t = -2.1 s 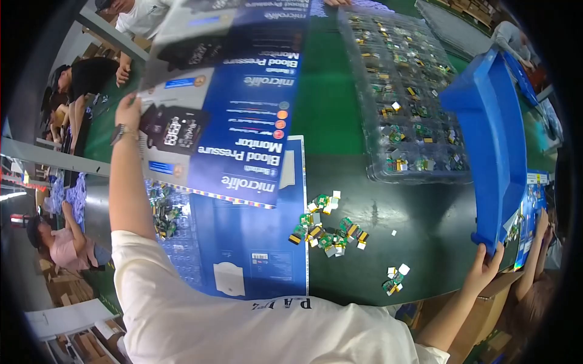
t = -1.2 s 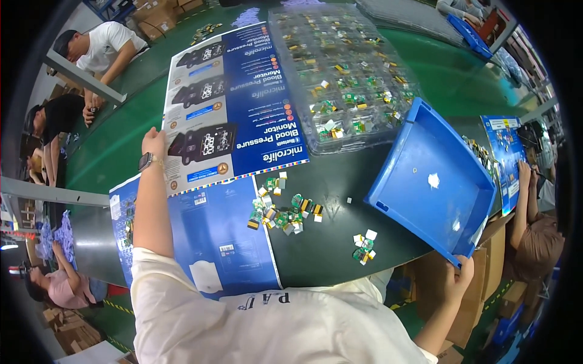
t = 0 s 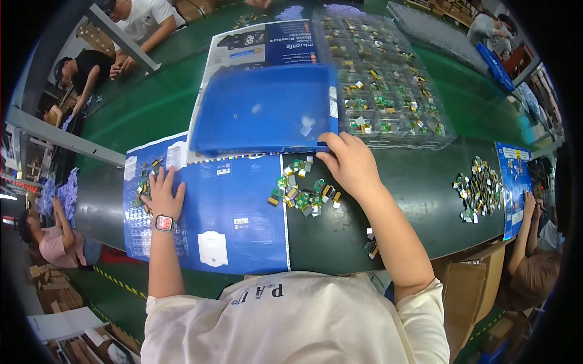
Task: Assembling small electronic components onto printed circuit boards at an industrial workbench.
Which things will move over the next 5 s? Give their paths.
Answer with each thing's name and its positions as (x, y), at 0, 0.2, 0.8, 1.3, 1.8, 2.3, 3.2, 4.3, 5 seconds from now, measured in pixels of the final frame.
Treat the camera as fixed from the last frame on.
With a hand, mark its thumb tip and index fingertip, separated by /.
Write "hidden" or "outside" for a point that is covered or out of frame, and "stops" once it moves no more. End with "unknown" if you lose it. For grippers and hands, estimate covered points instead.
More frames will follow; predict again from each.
printed blood pressure monitor packaging sheet: (261, 55) (261, 55) (261, 55) (258, 56) (265, 60) (257, 53) (257, 58) (248, 59) (260, 58)
small green circuit board with flex tabs: (378, 235) (378, 235) (378, 235) (378, 235) (378, 235) (378, 235) (379, 208) (369, 208) (373, 218)
left hand: (183, 188)/(170, 170) (181, 187)/(173, 167) (184, 141)/(181, 127) (179, 100)/(188, 109) (185, 102)/(191, 111) (173, 101)/(182, 107) (188, 104)/(189, 104) (187, 121)/(180, 114) (196, 112)/(200, 100)
right hand: (323, 155)/(325, 141) (331, 157)/(327, 137) (392, 208)/(394, 183) (413, 239)/(417, 223) (410, 242)/(411, 233) (379, 259)/(391, 245) (387, 220)/(396, 222) (383, 216)/(392, 222) (382, 226)/(392, 231)

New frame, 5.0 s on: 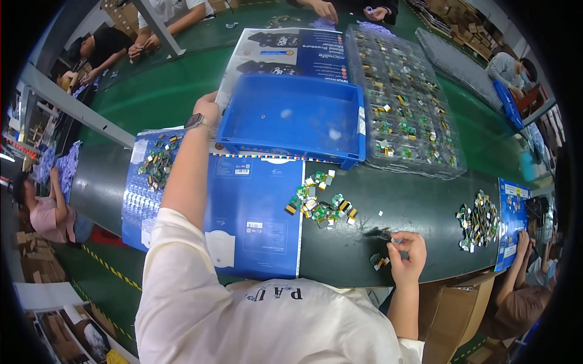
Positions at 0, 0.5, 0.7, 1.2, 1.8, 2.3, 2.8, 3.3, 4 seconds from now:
small green circuit board with flex tabs: (384, 236) (382, 236) (381, 235) (384, 228) (377, 231) (350, 210) (350, 214) (355, 219) (345, 210)
small clear plastic sleeve: (391, 238) (388, 238) (387, 236) (390, 230) (385, 230) (362, 217) (360, 219) (367, 219) (334, 134)
left hand: (217, 105)/(222, 93) (232, 90)/(232, 84) (241, 105)/(236, 92) (251, 98)/(225, 89) (332, 229)/(336, 232) (347, 215)/(357, 219) (351, 223)/(357, 226) (357, 235)/(361, 237) (344, 218)/(354, 210)
right hand: (390, 244)/(399, 250) (389, 245)/(398, 249) (390, 243)/(399, 247) (397, 235)/(401, 240) (382, 232)/(394, 238) (353, 222)/(364, 226) (353, 233)/(360, 229) (360, 236)/(365, 227) (350, 149)/(347, 138)

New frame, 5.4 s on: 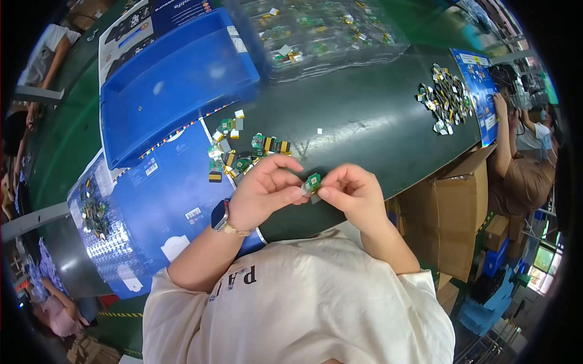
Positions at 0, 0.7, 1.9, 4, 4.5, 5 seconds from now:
small green circuit board with flex tabs: (312, 185) (318, 199) (305, 177) (298, 172) (297, 173) (303, 180)
left hand: (297, 189)/(301, 170) (303, 197)/(307, 192) (286, 173)/(296, 175) (282, 178)/(290, 162) (288, 186)/(292, 171) (293, 192)/(298, 176)
right hand: (322, 194)/(322, 186) (317, 207)/(321, 204) (303, 183)/(307, 181) (304, 181)/(307, 173) (305, 181)/(311, 174) (310, 183)/(317, 177)

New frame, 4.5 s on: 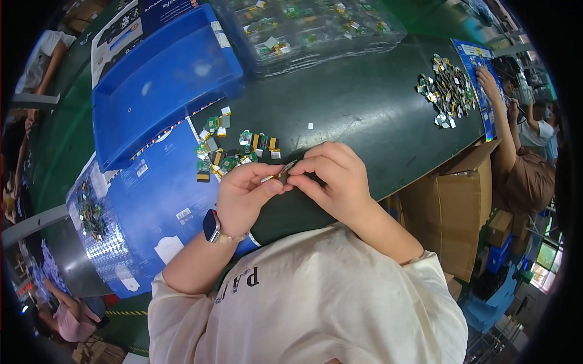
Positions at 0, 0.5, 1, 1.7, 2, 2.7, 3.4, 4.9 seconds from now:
small green circuit board with flex tabs: (286, 171) (293, 178) (291, 175) (263, 160) (270, 155) (256, 145) (247, 156) hidden
small green circuit board with flex tabs: hidden hidden hidden hidden (337, 185) (337, 185) (338, 186) (277, 169)
left hand: (277, 185)/(281, 169) (283, 191)/(288, 174) (282, 186)/(287, 170) (254, 170)/(262, 151) (265, 166)/(275, 146) (235, 156)/(246, 139) (245, 160)/(252, 141) (284, 182)/(289, 174)
right hand: (295, 180)/(300, 172) (301, 182)/(307, 175) (300, 177)/(305, 173) (308, 159)/(311, 157) (306, 129)/(309, 125) (301, 124)/(309, 107) (348, 193)/(351, 177) (295, 181)/(288, 166)

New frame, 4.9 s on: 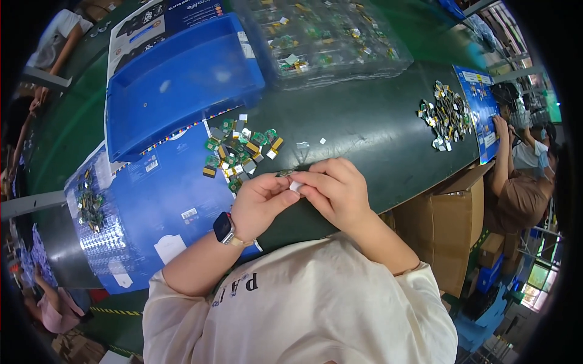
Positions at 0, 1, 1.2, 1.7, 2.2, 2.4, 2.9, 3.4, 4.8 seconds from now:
small green circuit board with flex tabs: (289, 177) (277, 162) (269, 165) (297, 169) (309, 190) (311, 184) (307, 184) (307, 187) (298, 182)
left hand: (291, 191)/(297, 184) (281, 170)/(290, 163) (275, 171)/(289, 169) (289, 179)/(299, 177) (296, 199)/(300, 203) (284, 187)/(299, 189) (282, 178)/(293, 174) (286, 191)/(290, 186) (277, 179)/(291, 176)
right hand: (302, 191)/(299, 176) (254, 68)/(250, 67) (262, 106)/(255, 95) (308, 164)/(303, 160) (308, 202)/(314, 195) (310, 195)/(312, 192) (305, 196)/(309, 191) (306, 199)/(312, 193) (294, 188)/(310, 186)

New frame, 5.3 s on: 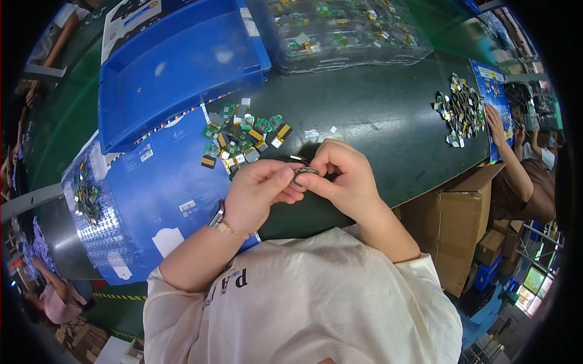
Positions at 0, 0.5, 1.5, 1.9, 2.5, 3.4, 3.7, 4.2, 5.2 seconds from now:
small green circuit board with flex tabs: (304, 174) (299, 158) (294, 163) (290, 156) (277, 144) (230, 143) hidden hidden hidden
pile of small green circuit boards: (240, 135) (240, 135) (240, 135) (240, 135) (240, 135) (240, 135) (243, 140) (244, 139) (282, 126)
left hand: (285, 170)/(297, 170) (282, 169)/(293, 165) (288, 180)/(292, 169) (285, 172)/(288, 157) (269, 160)/(275, 144) (225, 149)/(227, 137) (226, 168)/(212, 137) (233, 193)/(197, 144) (294, 171)/(294, 105)
right hand: (301, 178)/(319, 177) (297, 172)/(300, 136) (305, 166)/(312, 158) (304, 169)/(312, 165) (320, 132)/(324, 125) (317, 117)/(320, 113) (296, 147)/(293, 137) (298, 147)/(291, 133) (294, 142)/(287, 128)

